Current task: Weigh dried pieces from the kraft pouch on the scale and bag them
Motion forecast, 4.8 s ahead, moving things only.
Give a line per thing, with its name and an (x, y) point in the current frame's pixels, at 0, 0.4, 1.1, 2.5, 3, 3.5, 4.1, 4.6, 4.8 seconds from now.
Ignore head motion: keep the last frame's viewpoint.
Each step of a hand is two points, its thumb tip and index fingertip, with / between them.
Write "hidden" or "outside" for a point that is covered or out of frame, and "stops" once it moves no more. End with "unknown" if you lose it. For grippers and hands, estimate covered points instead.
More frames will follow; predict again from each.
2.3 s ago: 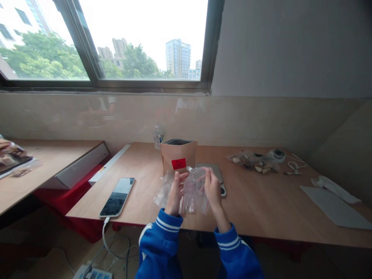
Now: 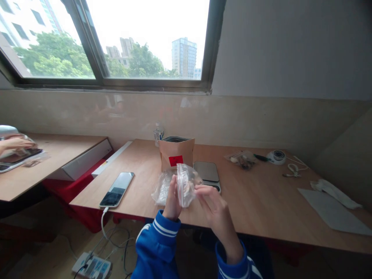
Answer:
clear zip bag for dried pieces: (187, 184) (185, 189) (196, 191) (188, 183) (169, 176) (168, 178) (166, 182) stops
small bunch of tan dried pieces: hidden hidden hidden hidden (174, 180) (175, 175) (176, 129) hidden hidden
left hand: (178, 175)/(190, 177) (187, 183)/(188, 183) (195, 189)/(195, 194) (177, 179)/(188, 178) (167, 175)/(181, 169) unknown
right hand: (203, 196)/(198, 196) (197, 196)/(194, 192) (197, 192)/(197, 195) (206, 178)/(205, 182) (176, 175)/(171, 171) (170, 177)/(170, 172) (175, 134)/(178, 127) (174, 141)/(168, 137) (169, 169)/(163, 172)

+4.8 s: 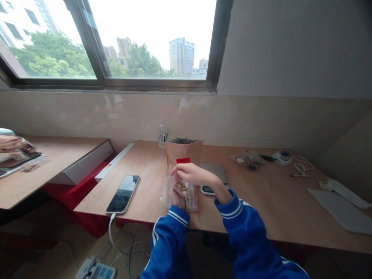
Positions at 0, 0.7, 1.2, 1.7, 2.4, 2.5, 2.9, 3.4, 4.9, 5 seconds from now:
clear zip bag for dried pieces: (180, 188) (187, 173) (190, 174) (187, 175) (189, 176) (189, 176) (195, 177) (201, 183) (180, 192) (180, 192)
clear zip bag for dried pieces: (252, 161) (252, 161) (252, 161) (252, 161) (252, 161) (252, 161) (252, 161) (252, 161) (278, 170) (266, 172)
bunch of pale and dark dried slices: (183, 189) (185, 176) (188, 175) (208, 132) hidden hidden hidden hidden hidden hidden
left hand: (176, 181)/(179, 176) (185, 185)/(183, 176) (186, 181)/(185, 177) (183, 181)/(182, 180) (184, 181)/(183, 181) (184, 181)/(184, 181) (186, 183)/(186, 180) (183, 174)/(182, 171) (197, 188)/(197, 177) (205, 189)/(204, 176)
right hand: (180, 172)/(174, 175) (186, 171)/(181, 166) (185, 180)/(184, 175) (206, 139)/(204, 131) (186, 146)/(181, 145) (195, 149)/(190, 146) (203, 166)/(200, 169) (216, 164)/(208, 170) (281, 175)/(281, 172) (282, 183)/(278, 180)

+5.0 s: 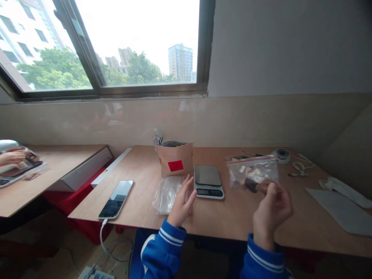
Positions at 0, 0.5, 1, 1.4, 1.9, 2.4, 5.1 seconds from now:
clear zip bag for dried pieces: (253, 173) (192, 197) (198, 190) (185, 205) (188, 217) (195, 210) hidden
left hand: (194, 192)/(193, 179) (190, 199)/(191, 193) (196, 208)/(200, 204) (188, 205)/(192, 215) (184, 210)/(191, 224) (182, 209)/(182, 227) unknown
right hand: (269, 184)/(267, 181) (204, 191)/(207, 187) (202, 195)/(200, 196) (186, 210)/(194, 218) (190, 219)/(195, 224) (212, 199)/(212, 201) (184, 167)/(184, 162)

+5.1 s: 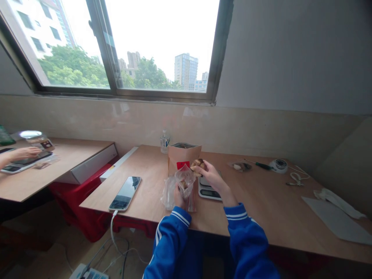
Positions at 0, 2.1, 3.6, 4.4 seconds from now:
clear zip bag for dried pieces: hidden (185, 187) (192, 189) (199, 191)
right hand: (196, 165)/(195, 162) (186, 193)/(183, 187) (191, 174)/(193, 171) (206, 170)/(199, 175)

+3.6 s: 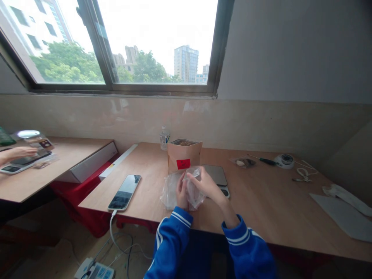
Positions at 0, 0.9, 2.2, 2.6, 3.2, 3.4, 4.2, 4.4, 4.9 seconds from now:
clear zip bag for dried pieces: (194, 188) (201, 190) (181, 192) stops
clear zip bag for dried pieces: (243, 162) (243, 162) (243, 162) (243, 167) (226, 199) (212, 194) (211, 202) (214, 203) (218, 206)
dark round dried slice: hidden hidden hidden hidden (227, 218) (219, 218) (222, 223) (223, 225) (224, 225)
bunch of pale and brown dried pieces: hidden (241, 161) (241, 161) (239, 166) (227, 195) (222, 195) (206, 196) (208, 196) (211, 198)
left hand: (186, 179)/(185, 173) (190, 176)/(196, 180) (189, 192)/(188, 182) (180, 182)/(182, 179) (216, 200)/(213, 205) (215, 198)/(213, 202) (219, 205)/(221, 210) (216, 201)/(217, 207) (220, 202)/(219, 213)
right hand: (191, 172)/(194, 169) (208, 168)/(201, 173) (241, 168)/(241, 163) (246, 167)/(245, 167) (234, 182)/(236, 179) (219, 194)/(219, 194) (222, 206)/(217, 207) (220, 208)/(215, 207) (221, 206)/(219, 207)

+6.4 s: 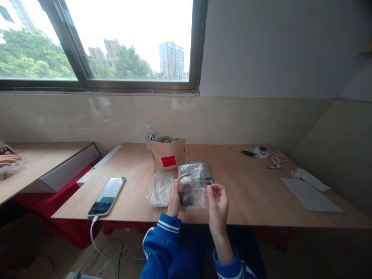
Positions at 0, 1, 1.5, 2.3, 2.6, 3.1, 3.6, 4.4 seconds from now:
clear zip bag for dried pieces: (192, 185) (176, 181) (175, 180) (175, 181) (177, 175) (185, 174) (183, 177) (179, 179)
dark round dried slice: (187, 198) (183, 158) (157, 140) hidden hidden hidden hidden hidden
bunch of pale and brown dried pieces: (186, 182) (175, 187) (173, 186) (173, 186) (177, 182) (185, 174) (190, 173) (165, 134)
left hand: (176, 179)/(184, 177) (170, 177)/(176, 175) (171, 177)/(176, 176) (171, 177)/(177, 175) (175, 183)/(173, 172) (179, 181)/(178, 176) (174, 179)/(174, 177) (174, 179)/(173, 178)
right hand: (207, 185)/(209, 186) (182, 159)/(179, 150) (161, 144)/(155, 138) (173, 144)/(168, 143) (185, 174)/(182, 174) (177, 175)/(177, 168) (184, 171)/(184, 167) (161, 133)/(158, 131)

